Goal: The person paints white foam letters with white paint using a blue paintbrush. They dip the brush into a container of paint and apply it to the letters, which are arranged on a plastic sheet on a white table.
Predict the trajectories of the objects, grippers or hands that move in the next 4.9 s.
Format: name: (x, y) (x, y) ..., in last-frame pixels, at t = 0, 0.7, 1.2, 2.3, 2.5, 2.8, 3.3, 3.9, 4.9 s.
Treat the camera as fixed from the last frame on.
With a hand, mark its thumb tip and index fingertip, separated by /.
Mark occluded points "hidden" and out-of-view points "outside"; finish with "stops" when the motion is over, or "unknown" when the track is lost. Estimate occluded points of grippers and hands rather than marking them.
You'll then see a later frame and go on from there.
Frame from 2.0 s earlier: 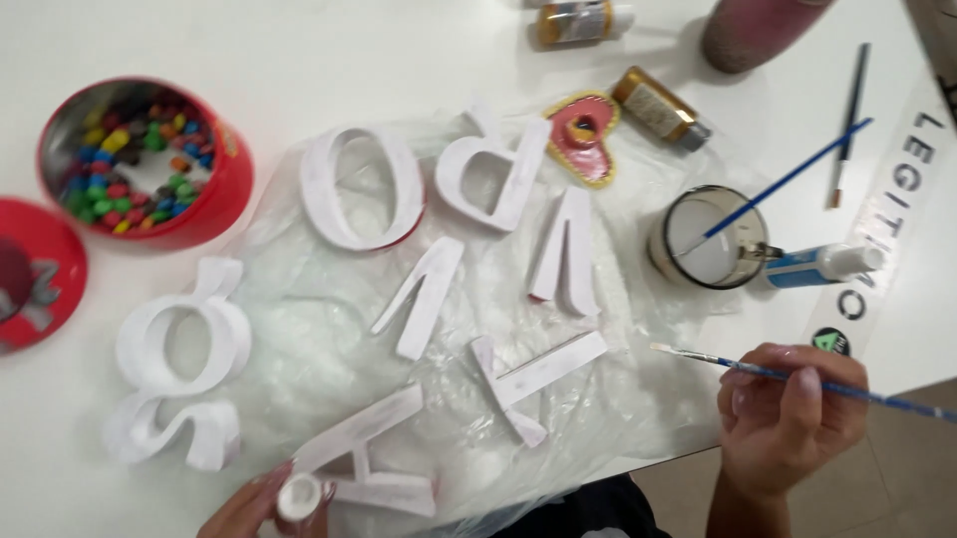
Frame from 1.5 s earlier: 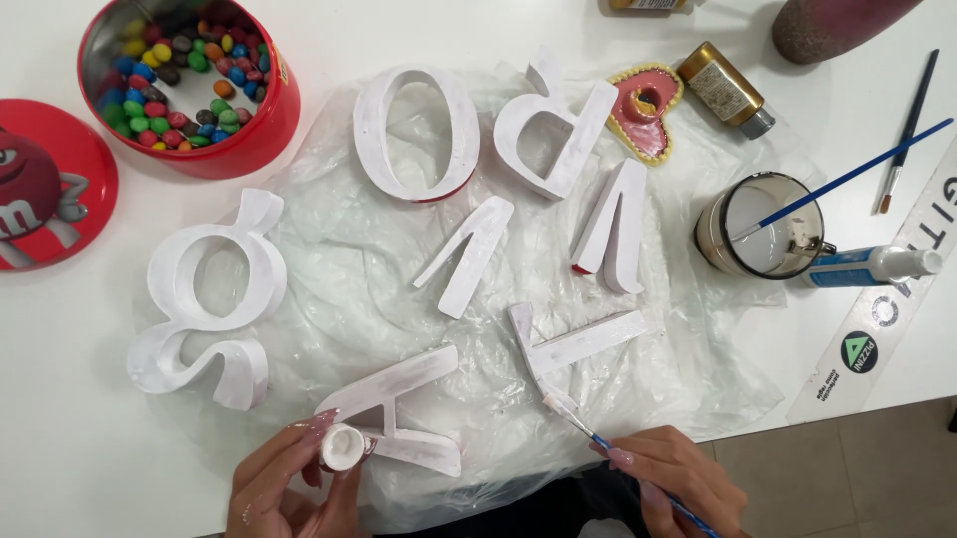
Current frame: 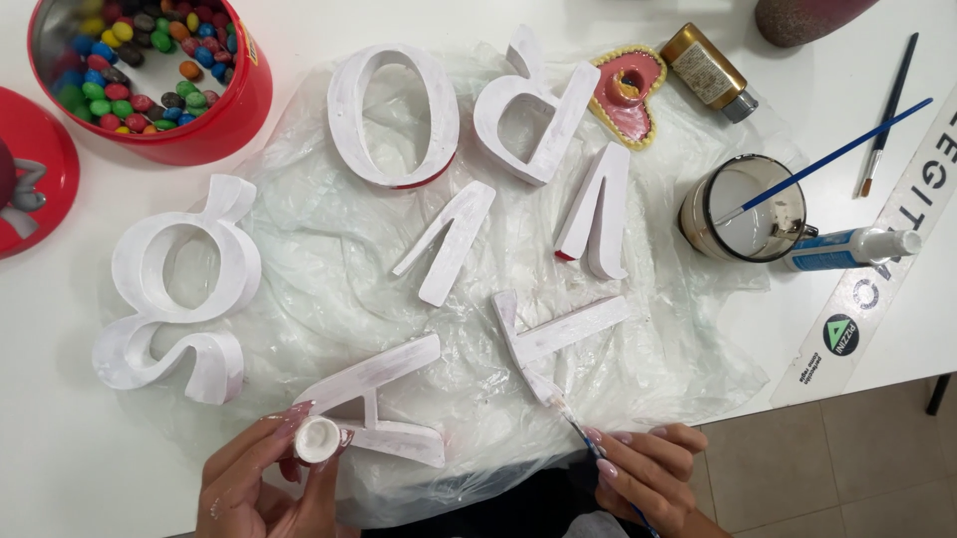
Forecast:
blue paintbrush with white paint smears: (616, 472) (615, 477) (687, 443) (720, 357) (702, 444) outside (655, 529) (688, 478) (675, 487)
small white paint cap: (317, 439) (316, 438) (319, 437) (329, 443) (351, 447) (392, 471) (402, 471) (366, 470) (363, 470)
left hand: (342, 426)/(296, 424) (340, 427)/(296, 427) (337, 423)/(299, 423) (348, 443)/(310, 436) (359, 451)/(324, 447) (393, 456)/(361, 470) (413, 465)/(366, 475) (367, 448)/(339, 463) (371, 446)/(337, 462)
right hand: (616, 482)/(606, 466) (610, 472)/(600, 463) (665, 438)/(673, 433) (666, 366)/(647, 369) (655, 440)/(633, 426) outside/(470, 530) (599, 517)/(567, 495) (621, 431)/(600, 416) (616, 445)/(598, 426)

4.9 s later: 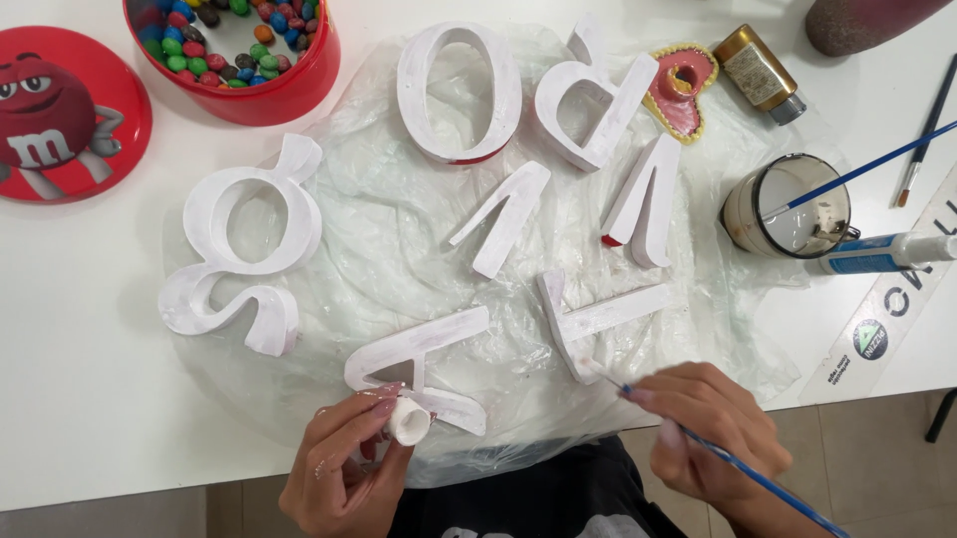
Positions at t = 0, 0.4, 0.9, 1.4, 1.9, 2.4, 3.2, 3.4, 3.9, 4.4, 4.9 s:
blue paintbrush with white paint smears: (718, 453) (708, 451) (714, 450) (729, 461) (712, 467) (765, 461) (717, 515) (761, 488) (720, 350) (692, 343) (689, 355)
small white paint cap: (408, 423) (406, 419) (406, 421) (406, 421) (405, 423) (409, 421) (514, 453) (490, 446) (428, 433) stops
left hand: (415, 403)/(385, 413) (417, 398)/(386, 410) (414, 402)/(387, 412) (409, 401)/(387, 410) (413, 408)/(385, 409) (428, 410)/(391, 411) (504, 445)/(495, 446) (481, 438)/(471, 442) (442, 417)/(403, 425) stops
right hand: (660, 411)/(640, 395) (661, 418)/(640, 397) (663, 407)/(641, 392) (693, 426)/(669, 413) (670, 428)/(645, 411) (712, 425)/(681, 414) (631, 502)/(607, 485) (726, 475)/(693, 458) (636, 321)/(620, 307) (611, 309)/(598, 299) (604, 315)/(594, 308)

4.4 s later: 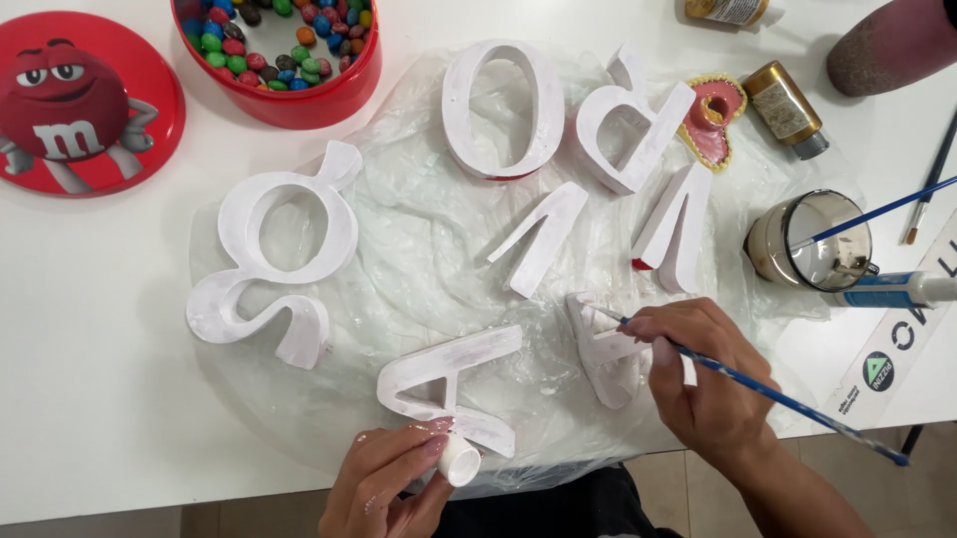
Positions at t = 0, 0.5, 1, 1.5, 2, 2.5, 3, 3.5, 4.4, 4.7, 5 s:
blue paintbrush with white paint smears: (743, 380) (742, 392) (752, 369) (759, 374) (750, 353) (734, 354) (719, 341) (737, 355) (743, 424) (737, 412) (768, 386)
right hand: (659, 341)/(643, 328) (653, 347)/(640, 338) (663, 329)/(645, 323) (669, 335)/(652, 332) (667, 316)/(651, 315) (653, 316)/(637, 318) (643, 310)/(628, 310) (644, 318)/(631, 317) (659, 377)/(644, 375) (651, 362)/(632, 364) (672, 340)/(653, 335)

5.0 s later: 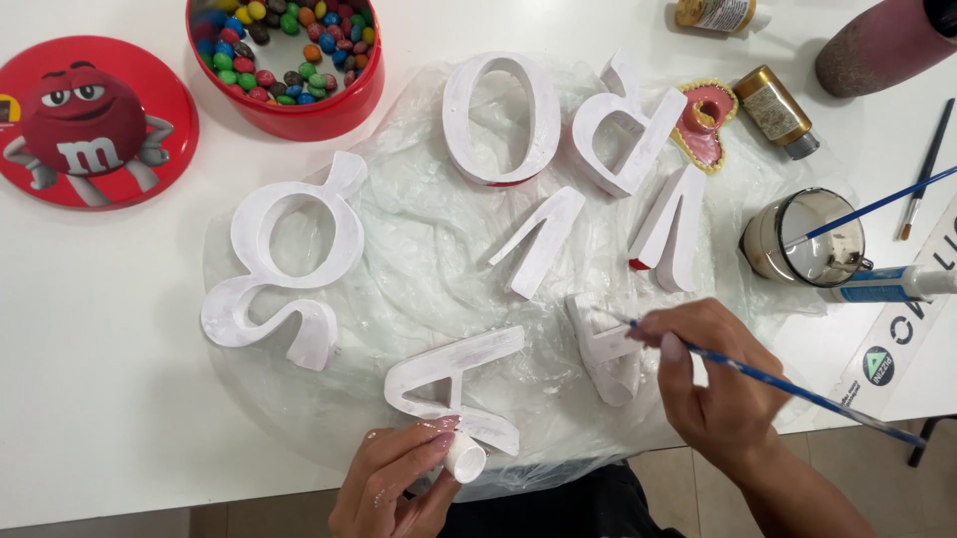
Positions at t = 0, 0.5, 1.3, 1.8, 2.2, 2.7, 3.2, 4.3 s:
blue paintbrush with white paint smears: (760, 375) (738, 361) (753, 417) (748, 419) (749, 412) (784, 426) (770, 410) (808, 414)
right hand: (666, 333)/(649, 329) (657, 327)/(641, 330) (666, 374)/(649, 376) (664, 370)/(646, 364) (670, 372)/(656, 370) (687, 371)/(665, 369) (690, 369)/(673, 369) (714, 362)/(692, 360)

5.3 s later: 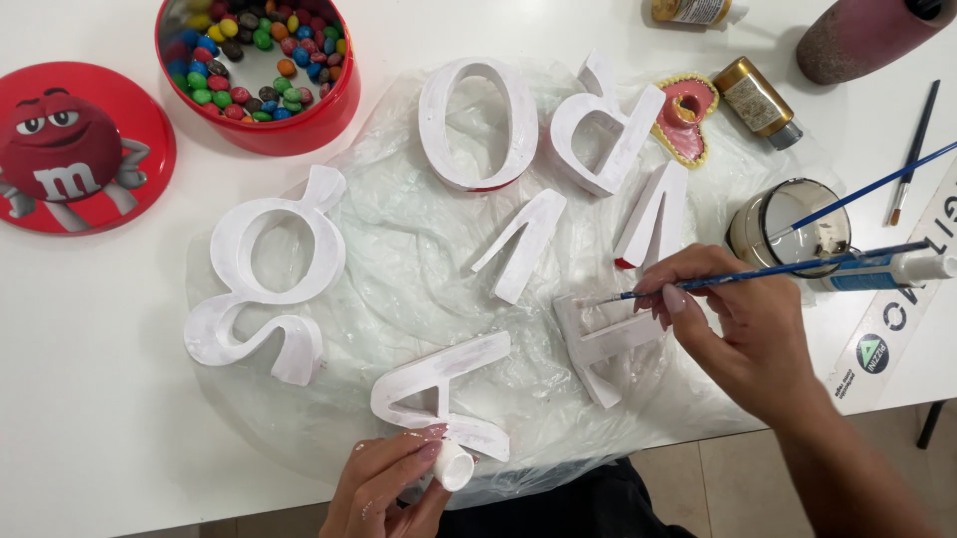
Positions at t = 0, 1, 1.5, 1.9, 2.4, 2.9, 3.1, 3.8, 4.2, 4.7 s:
blue paintbrush with white paint smears: (755, 273) (728, 263) (697, 262) (700, 247) (723, 241) (726, 245) (720, 243) (723, 283) (725, 289) (734, 321)
right hand: (672, 285)/(649, 286) (652, 280)/(629, 285) (632, 281)/(613, 285) (635, 271)/(619, 275) (653, 265)/(641, 282) (647, 269)/(632, 279) (650, 264)/(633, 277) (648, 294)/(627, 298) (656, 299)/(634, 301) (654, 319)/(635, 324)

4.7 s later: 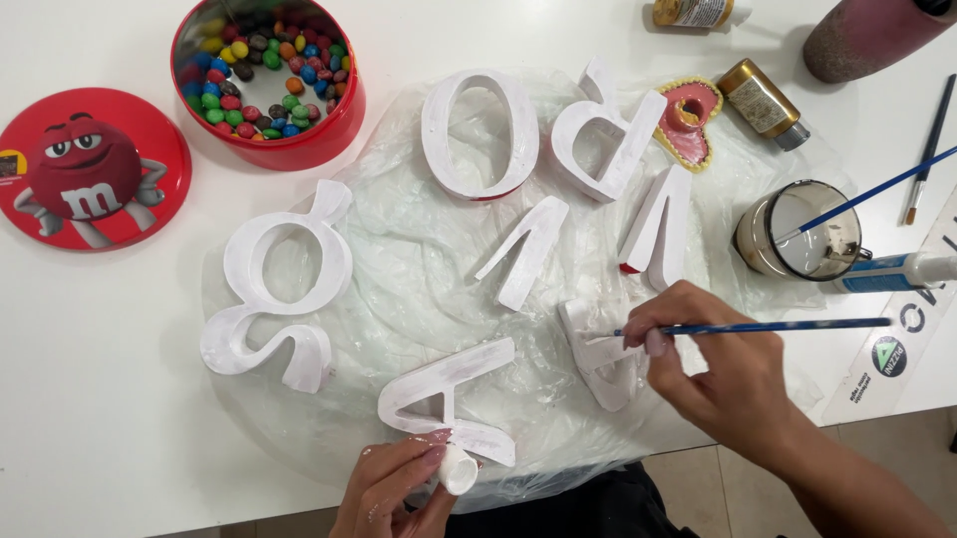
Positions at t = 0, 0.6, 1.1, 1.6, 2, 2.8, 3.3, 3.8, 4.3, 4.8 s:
blue paintbrush with white paint smears: (737, 327) (732, 338) (757, 354) (758, 347) (763, 345) (765, 364) (868, 349) (828, 301) (868, 365) (892, 379)
small white paint cap: (458, 471) (458, 471) (459, 471) (458, 468) (456, 469) (454, 469) (453, 476) (318, 498) (287, 451) (286, 428)
left hand: (472, 459)/(437, 456) (472, 458)/(438, 457) (474, 460)/(439, 456) (475, 458)/(438, 454) (474, 455)/(436, 455) (470, 456)/(437, 454) (471, 465)/(435, 463) (361, 479)/(297, 483) (327, 443)/(276, 435) (315, 431)/(276, 420)
right hand: (657, 325)/(638, 330) (658, 334)/(640, 341) (667, 350)/(649, 355) (683, 345)/(664, 346) (686, 346)/(666, 348) (690, 359)/(672, 361) (849, 329)/(833, 324) (841, 312)/(810, 292) (855, 345)/(820, 320) (870, 328)/(843, 321)

